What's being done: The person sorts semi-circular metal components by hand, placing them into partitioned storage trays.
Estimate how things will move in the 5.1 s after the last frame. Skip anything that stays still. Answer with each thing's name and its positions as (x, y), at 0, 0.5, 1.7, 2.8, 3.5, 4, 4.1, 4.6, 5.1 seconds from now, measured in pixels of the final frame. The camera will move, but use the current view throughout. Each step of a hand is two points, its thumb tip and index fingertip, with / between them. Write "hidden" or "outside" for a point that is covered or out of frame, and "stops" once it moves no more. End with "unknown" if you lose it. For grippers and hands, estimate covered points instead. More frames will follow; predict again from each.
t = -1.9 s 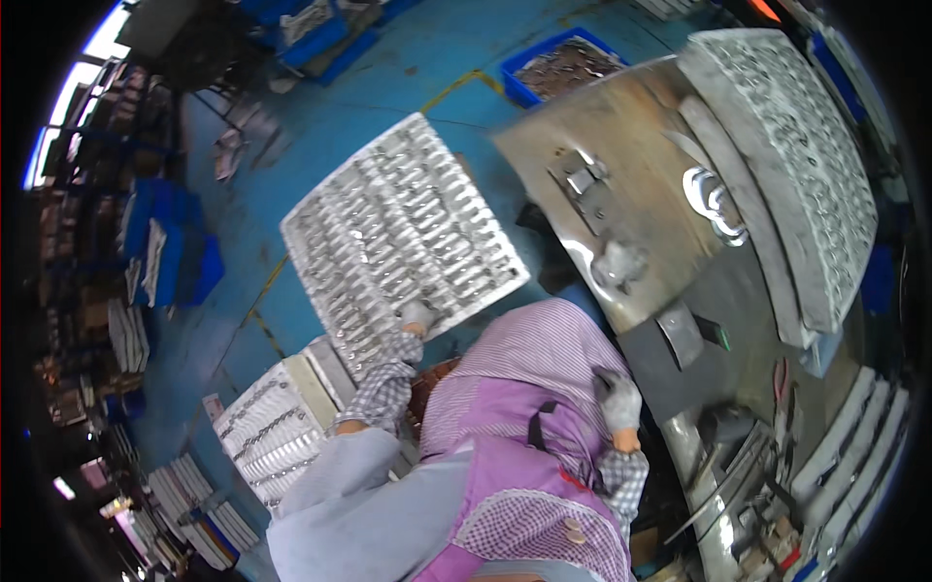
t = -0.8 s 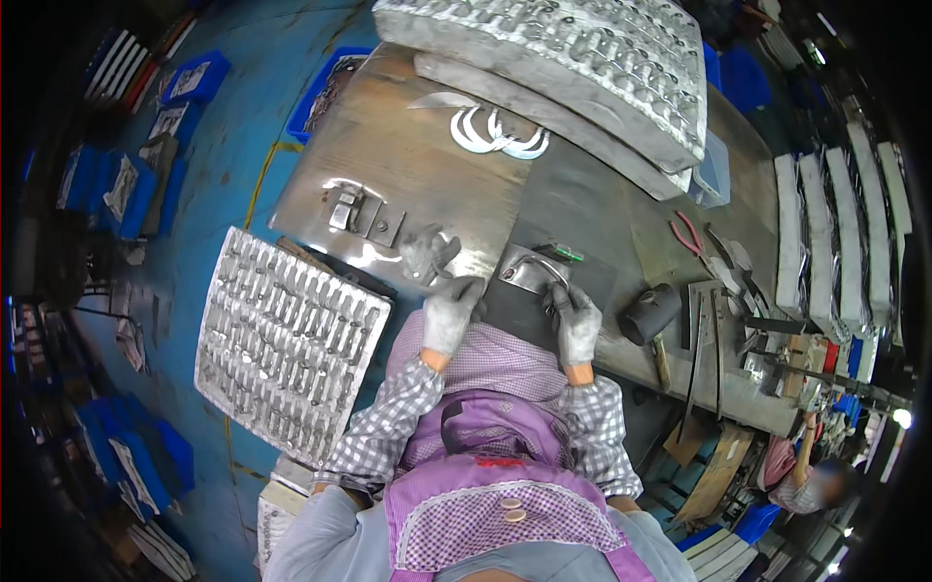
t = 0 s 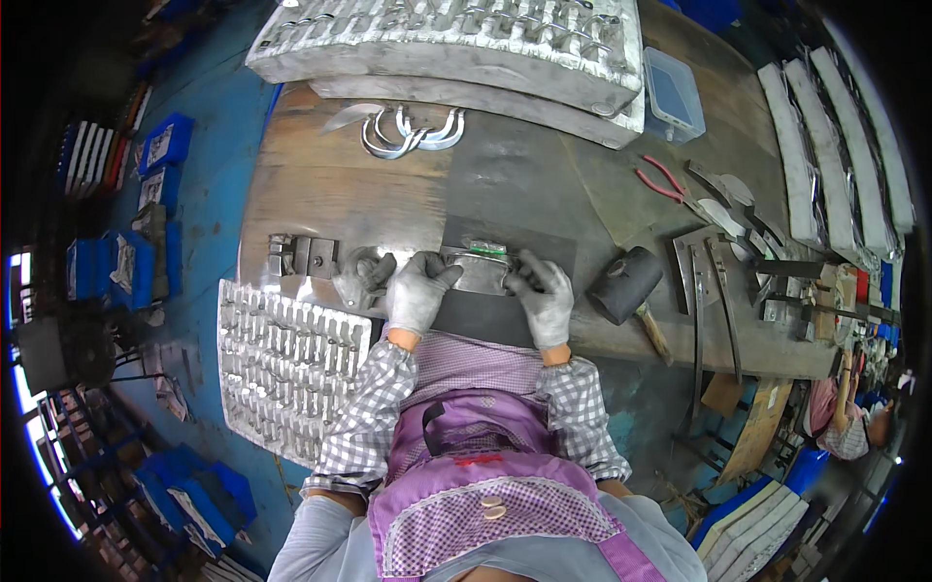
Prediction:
curved metal handle: (478, 258) (457, 320) hidden hidden hidden hidden hidden hidden hidden
curved metal handle: hidden hidden (355, 409) (480, 253) (483, 245) (410, 351) (359, 370) (344, 433) hidden
left hand: (458, 271)/(439, 274) (432, 301)/(451, 304) (368, 406)/(359, 401) (456, 266)/(436, 273) (463, 263)/(441, 268) (384, 346)/(393, 349) (366, 378)/(365, 380) (347, 426)/(342, 423) (330, 267)/(329, 256)
right hand: (511, 279)/(518, 262) (488, 321)/(471, 318) (434, 363)/(423, 356) (515, 275)/(516, 263) (505, 276)/(517, 248) (472, 331)/(460, 321) (480, 314)/(472, 302) (420, 329)/(410, 323) (499, 334)/(493, 319)

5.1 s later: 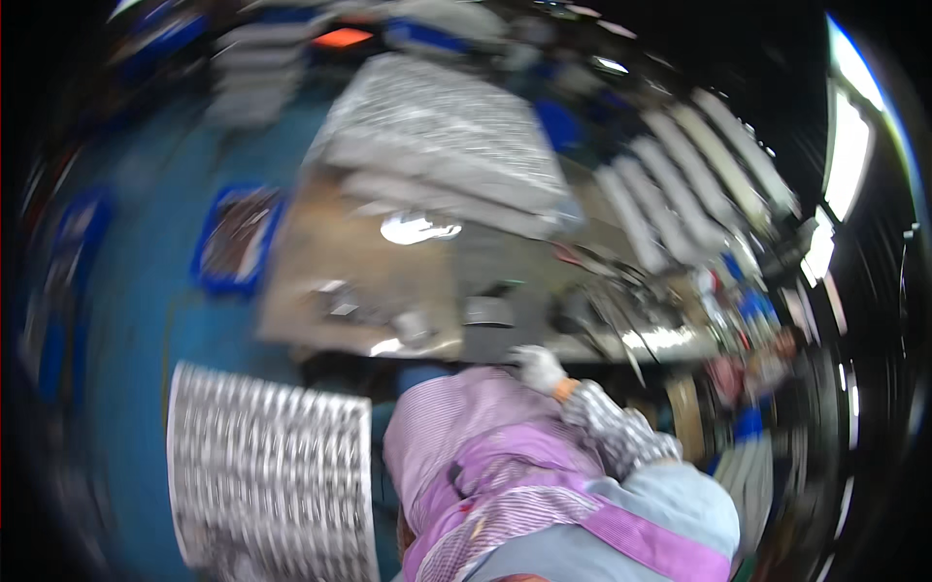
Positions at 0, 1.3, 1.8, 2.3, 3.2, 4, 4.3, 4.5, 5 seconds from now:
curved metal handle: hidden (493, 306) (485, 312) (494, 302) (185, 530) hidden hidden hidden hidden
curved metal handle: hidden hidden hidden hidden hidden (445, 388) (493, 304) (488, 305) (482, 308)
left hand: (327, 347)/(320, 339) (470, 315)/(464, 320) (475, 324)/(458, 327) (472, 325)/(465, 322) (182, 527)/(183, 535) (424, 395)/(428, 394) (465, 323)/(460, 324) (475, 318)/(462, 319) (465, 319)/(450, 324)
right hand: (512, 369)/(504, 360) (504, 317)/(501, 314) (507, 324)/(509, 315) (504, 322)/(506, 310) (497, 367)/(492, 363) (465, 385)/(458, 376) (506, 315)/(505, 309) (508, 317)/(505, 309) (503, 323)/(506, 306)

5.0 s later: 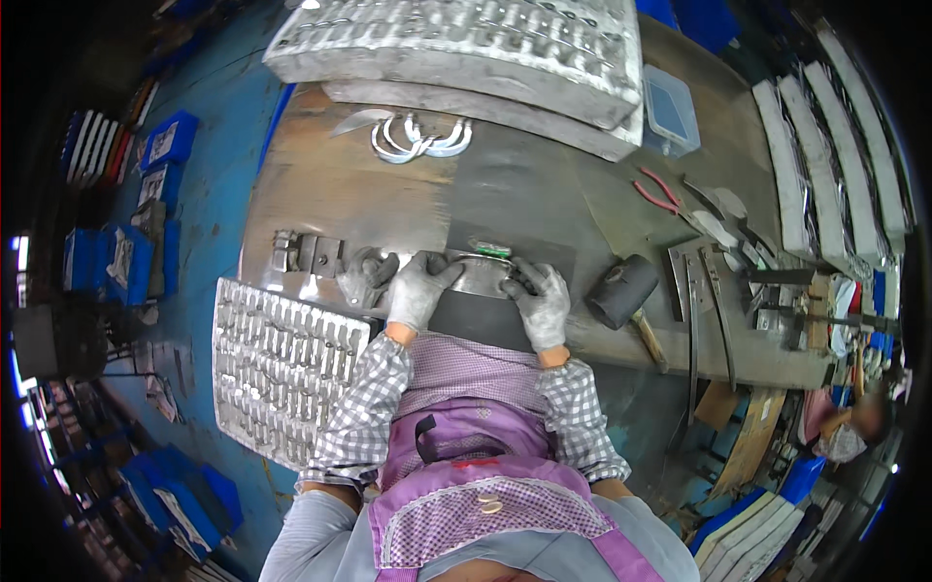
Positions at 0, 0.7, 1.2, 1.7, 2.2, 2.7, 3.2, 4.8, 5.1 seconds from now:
curved metal handle: (482, 258) (274, 395) (235, 389) hidden hidden hidden hidden hidden hidden
curved metal handle: hidden hidden hidden (267, 386) (489, 256) (481, 263) (486, 259) hidden hidden
curved metal handle: hidden hidden hidden hidden hidden hidden hidden (250, 418) (359, 365)
left hand: (456, 269)/(438, 271) (288, 400)/(282, 395) (236, 398)/(235, 403) (270, 389)/(271, 379) (440, 290)/(442, 284) (460, 275)/(441, 278) (458, 271)/(440, 273) (257, 394)/(257, 398) (345, 373)/(350, 362)
right hand: (504, 287)/(514, 263) (431, 324)/(429, 310) (508, 332)/(509, 323) (413, 347)/(410, 329) (505, 279)/(511, 266) (512, 285)/(517, 273) (503, 288)/(514, 265) (457, 345)/(450, 334) (383, 372)/(374, 343)

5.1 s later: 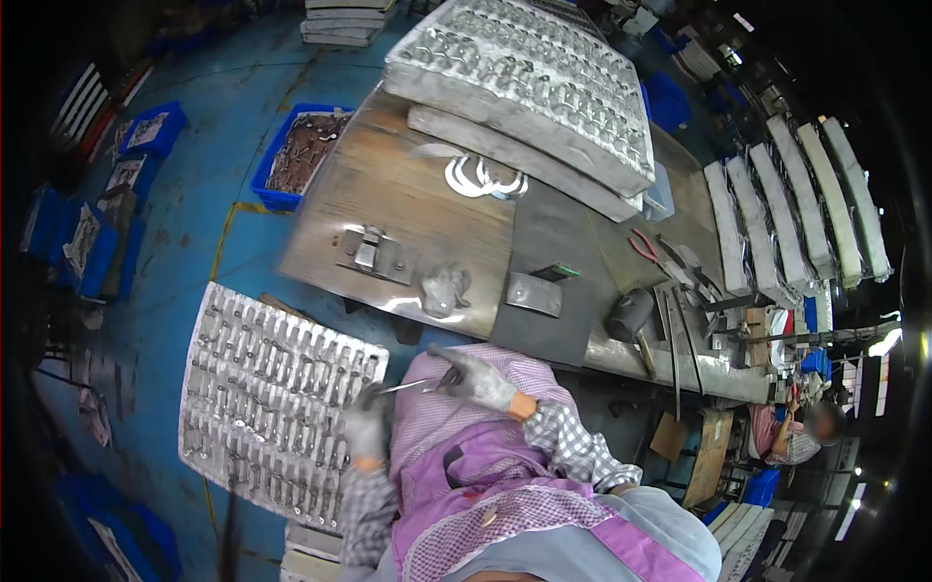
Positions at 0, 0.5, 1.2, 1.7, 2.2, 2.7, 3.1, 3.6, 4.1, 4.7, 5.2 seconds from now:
curved metal handle: (406, 386) (536, 290) (531, 286) (530, 282) (525, 340) (527, 327) (527, 347) (532, 288) (531, 289) (518, 281) (347, 392)
black rubber mallet with wooden handle: (632, 322) (632, 322) (632, 322) (632, 322) (623, 322) (578, 341) (630, 320) stops
left hand: (382, 397)/(384, 387) (515, 293)/(499, 289) (511, 298)/(494, 299) (510, 300)/(491, 299) (512, 346)/(509, 337) (512, 335)/(529, 323) (525, 331)/(520, 323) (511, 302)/(493, 297) (508, 299)/(487, 301) (499, 299)/(477, 293) (356, 405)/(348, 403)
right hand: (446, 386)/(436, 359) (546, 306)/(547, 298) (552, 308)/(556, 300) (545, 311)/(550, 292) (620, 339)/(637, 331) (637, 357)/(638, 341) (599, 353)/(603, 334) (557, 306)/(560, 296) (553, 309)/(556, 301) (541, 309)/(550, 288) (476, 359)/(468, 349)

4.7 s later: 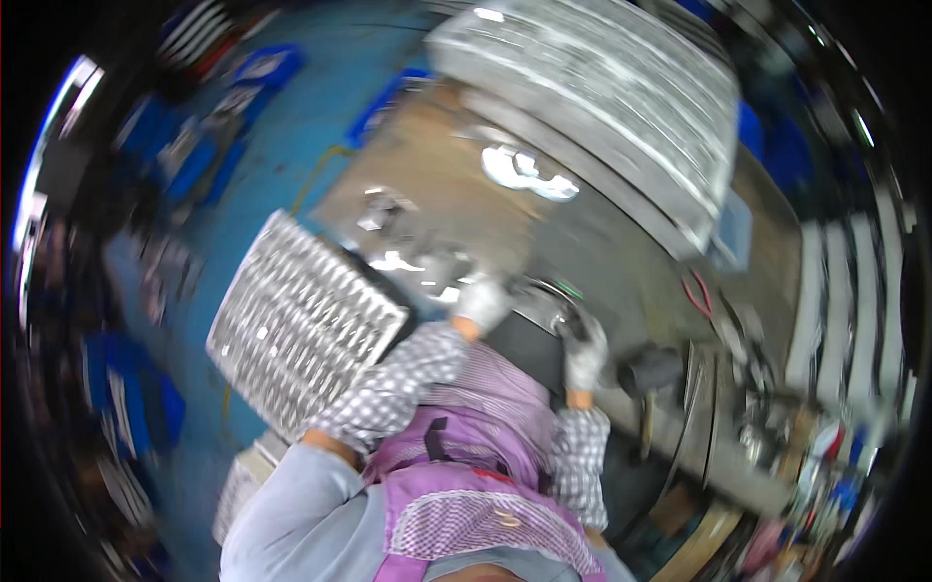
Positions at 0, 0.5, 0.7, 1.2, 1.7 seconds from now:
curved metal handle: (552, 292) (362, 327) (252, 339) (260, 346) (254, 347)
left hand: (529, 303)/(514, 289) (364, 341)/(360, 337) (265, 339)/(264, 340) (268, 337)/(265, 336) (266, 341)/(266, 343)
right hand: (562, 329)/(582, 312) (476, 348)/(472, 335) (487, 351)/(483, 340) (509, 370)/(505, 362) (506, 364)/(502, 357)

